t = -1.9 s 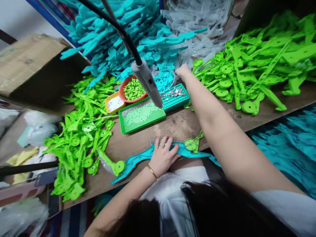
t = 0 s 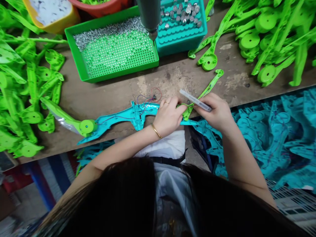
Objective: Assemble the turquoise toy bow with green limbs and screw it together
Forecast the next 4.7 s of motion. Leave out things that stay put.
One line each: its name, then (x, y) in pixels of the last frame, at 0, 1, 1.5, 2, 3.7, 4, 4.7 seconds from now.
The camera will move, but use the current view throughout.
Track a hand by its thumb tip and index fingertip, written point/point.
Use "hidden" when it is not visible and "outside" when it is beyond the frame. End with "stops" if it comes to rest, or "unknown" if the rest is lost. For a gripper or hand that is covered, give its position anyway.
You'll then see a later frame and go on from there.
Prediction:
translucent plastic limb insert: (196, 101) (250, 82) (213, 96) (210, 92) (208, 99) stops
green limb half with round hub: (276, 70) (276, 70) (276, 70) (276, 70) (276, 70) (272, 75) (263, 88)
left hand: (180, 111)/(184, 109) (191, 127)/(185, 109) (188, 131)/(185, 108) (189, 129)/(192, 110) (187, 124)/(194, 112) (187, 122)/(194, 112) (189, 125)/(196, 111)
right hand: (195, 106)/(195, 107) (236, 91)/(234, 94) (210, 95)/(211, 99) (200, 99)/(209, 104) unknown

